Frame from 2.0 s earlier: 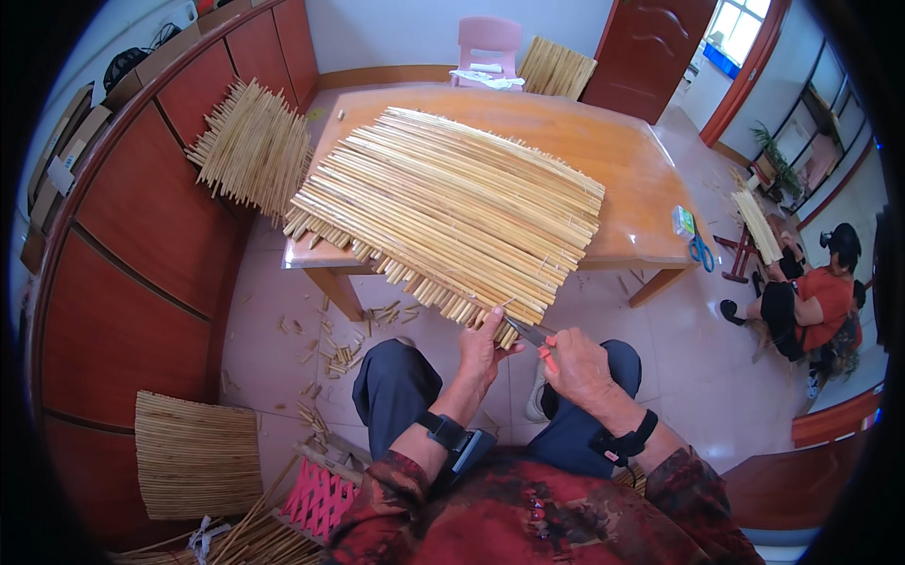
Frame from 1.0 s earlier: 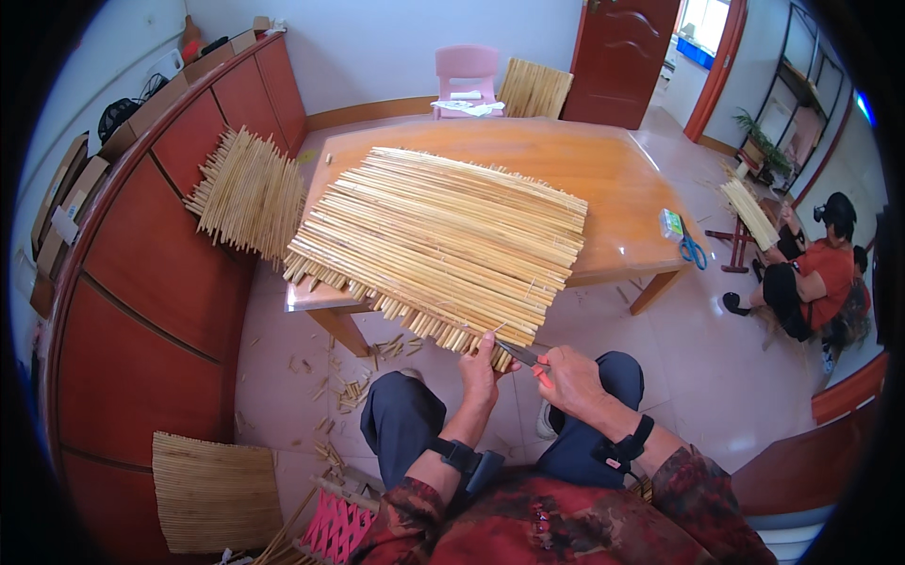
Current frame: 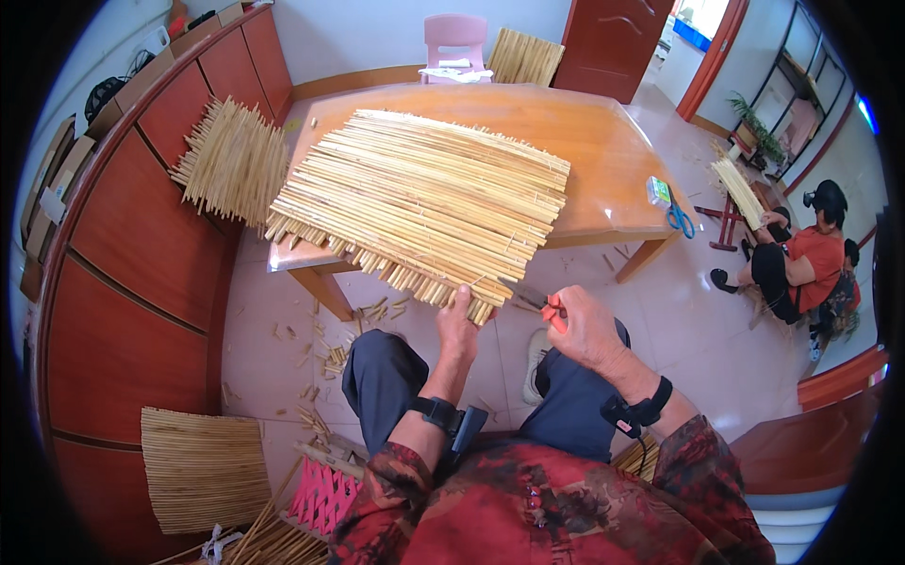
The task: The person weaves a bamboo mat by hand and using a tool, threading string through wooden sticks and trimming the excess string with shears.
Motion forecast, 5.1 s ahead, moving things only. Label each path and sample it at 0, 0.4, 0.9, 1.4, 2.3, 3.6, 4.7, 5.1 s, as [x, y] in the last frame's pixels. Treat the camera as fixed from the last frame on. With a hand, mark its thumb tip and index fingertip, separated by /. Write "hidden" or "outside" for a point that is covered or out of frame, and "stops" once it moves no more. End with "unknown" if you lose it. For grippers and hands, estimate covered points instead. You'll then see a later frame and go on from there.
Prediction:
red-handled needle-nose pliers: [544, 307] [523, 308] [528, 370] [526, 344] [518, 316] [516, 313] [515, 282] [558, 260]
white string with needle: hidden hidden hidden hidden hidden hidden [473, 295] [486, 261]
left hand: [463, 288]/[469, 285] [458, 297]/[473, 297] [518, 369]/[523, 378] [518, 352]/[522, 362] [517, 324]/[530, 330] [464, 286]/[467, 282] [465, 291]/[458, 284] [451, 309]/[466, 316]
right hand: [553, 324]/[557, 308] [541, 330]/[545, 315] [524, 388]/[532, 368] [522, 375]/[531, 340] [534, 348]/[536, 308] [527, 331]/[534, 318] [520, 265]/[532, 250] [564, 284]/[572, 269]

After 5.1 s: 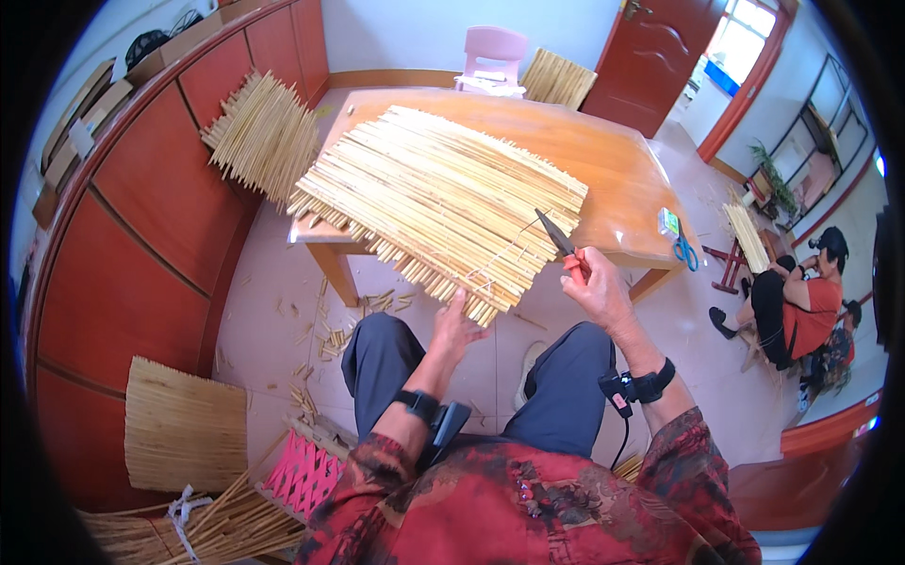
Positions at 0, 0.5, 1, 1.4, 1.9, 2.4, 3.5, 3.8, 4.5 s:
red-handled needle-nose pliers: [568, 254] [579, 280] [638, 232] stops
white string with needle: [502, 251] [525, 260] [452, 288] [484, 315] [508, 326] [573, 332] [533, 294] [558, 278] [614, 140]
left hand: [460, 298]/[472, 308] [513, 268]/[518, 266] [444, 294]/[450, 302] [491, 349]/[494, 351] [548, 355]/[552, 359] [533, 351]/[535, 338] [434, 285]/[442, 278] [486, 334]/[478, 316] [494, 313]/[499, 307]
right hand: [570, 280]/[579, 268] [570, 313]/[574, 291] [633, 242]/[639, 237] [626, 234]/[637, 235] [566, 351]/[557, 336] [663, 261]/[644, 270] [558, 253]/[553, 269] [576, 226]/[570, 240] [692, 59]/[669, 60]

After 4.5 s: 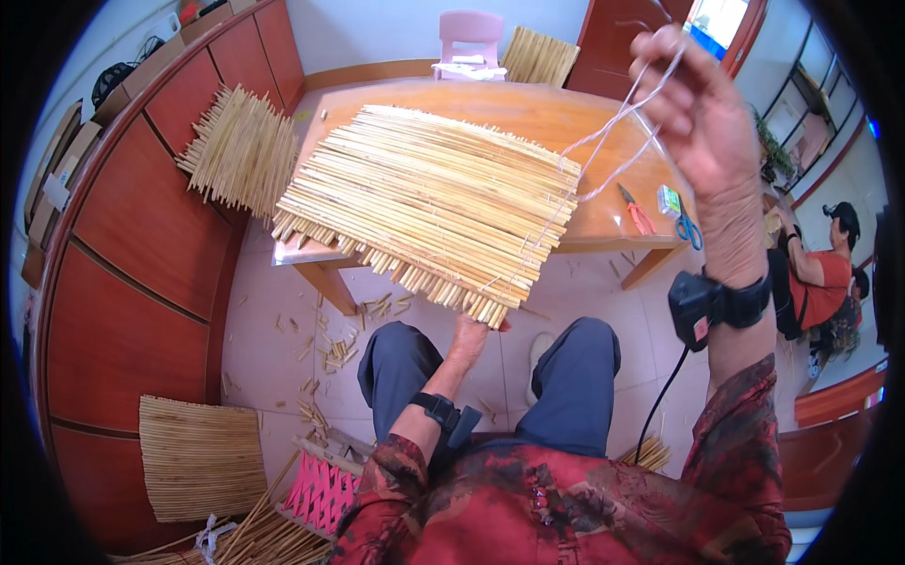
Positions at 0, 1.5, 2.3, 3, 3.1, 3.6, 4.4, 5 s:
white string with needle: [611, 127] [644, 182] [554, 303] [513, 334] [512, 332] [547, 293] [567, 318] [526, 310]
left hand: [496, 310]/[500, 302] [475, 305]/[469, 299] [478, 311]/[474, 305] [475, 313]/[473, 307] [476, 314]/[474, 306] [478, 319]/[472, 311] [466, 315]/[472, 310] [466, 323]/[476, 320]
right hand: [692, 33]/[666, 35] [744, 94]/[729, 94] [691, 229]/[700, 239] [533, 336]/[532, 343] [531, 339]/[531, 348] [492, 327]/[492, 345] [636, 279]/[638, 299] [562, 292]/[552, 298]

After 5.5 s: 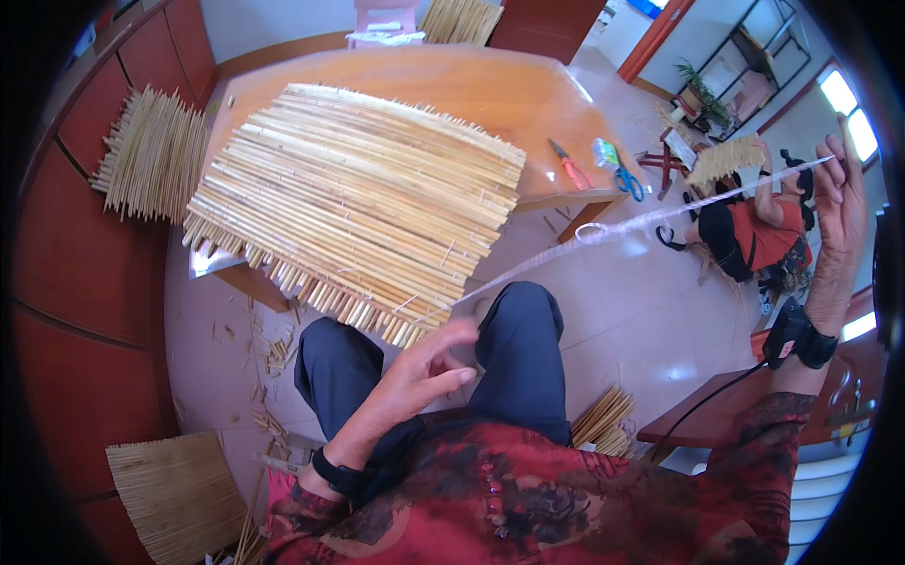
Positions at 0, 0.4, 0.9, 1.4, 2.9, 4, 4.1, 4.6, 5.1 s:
white string with needle: [622, 227] [634, 258] [594, 316] [487, 348] [489, 342] [568, 360] [553, 357] [536, 374] [523, 358]
left hand: [471, 373]/[475, 341] [531, 316]/[517, 263] [573, 278]/[583, 294] [613, 370]/[605, 375] [486, 356]/[485, 350] [418, 375]/[424, 365] [431, 365]/[438, 350] [538, 381]/[542, 354] [476, 376]/[477, 381]
right hand: [840, 146]/[824, 113] [847, 266]/[845, 260] [673, 316]/[676, 302] [533, 369]/[518, 370] [511, 351]/[494, 312] [660, 326]/[657, 330] [626, 339]/[621, 339] [549, 377]/[539, 371] [573, 354]/[566, 350]

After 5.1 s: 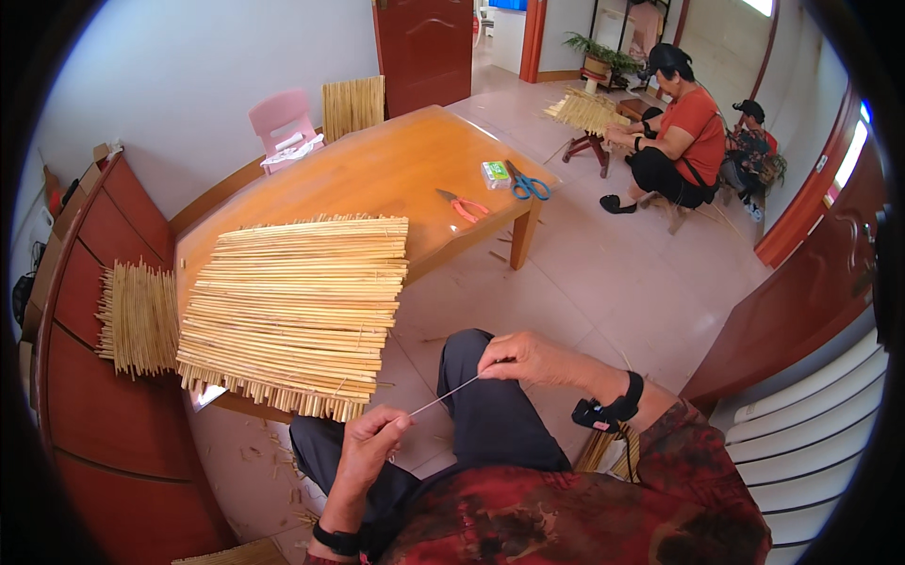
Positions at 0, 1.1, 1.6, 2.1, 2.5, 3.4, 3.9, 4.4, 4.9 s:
white string with needle: [443, 397] [439, 428] [424, 378] [399, 407] [413, 443] [399, 387] [380, 441] [377, 442] [406, 429]
left hand: [403, 424]/[411, 427] [435, 481]/[443, 480] [341, 480]/[338, 477] [289, 470]/[286, 463] [337, 485]/[332, 476] [304, 466]/[305, 455] [264, 492]/[249, 469] [364, 454]/[378, 447] [374, 478]/[391, 472]
right hand: [491, 378]/[488, 375] [469, 336]/[460, 309] [598, 177]/[578, 148] [570, 199]/[557, 178] [505, 340]/[485, 317] [552, 263]/[558, 268] [477, 356]/[478, 353] [401, 421]/[397, 416] [442, 376]/[445, 369]

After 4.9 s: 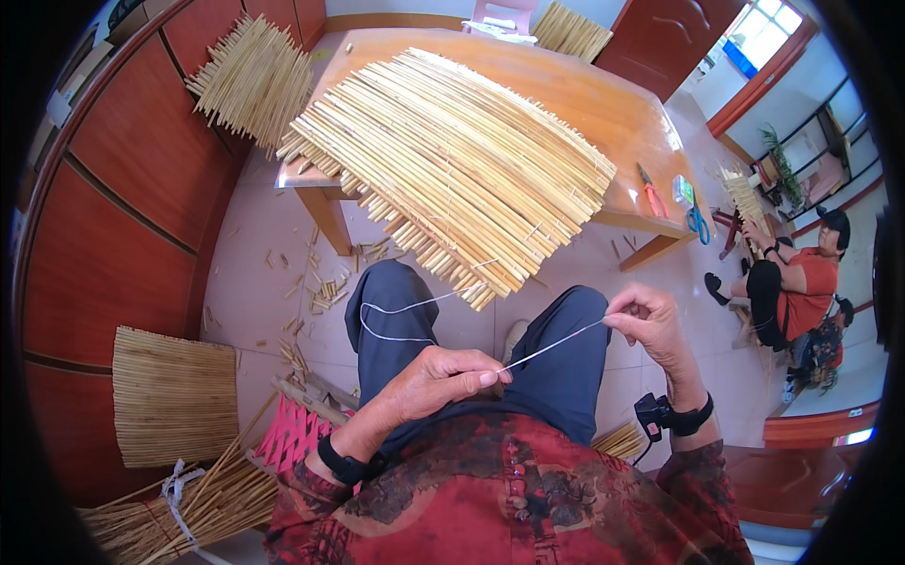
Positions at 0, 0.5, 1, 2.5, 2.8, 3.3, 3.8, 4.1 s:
white string with needle: [552, 346] [535, 330] [574, 262] [543, 387] [508, 378] [464, 323] [462, 312] [461, 311]
left hand: [495, 377]/[507, 379] [513, 386]/[524, 385] [410, 343]/[409, 338] [444, 273]/[466, 281] [464, 278]/[482, 291] [451, 288]/[472, 302] [455, 274]/[471, 292] [457, 276]/[472, 294]
right hand: [608, 320]/[613, 316] [598, 255]/[578, 264] [808, 153]/[798, 131] [844, 355]/[832, 349] [545, 301]/[536, 294] [519, 291]/[513, 288] unknown

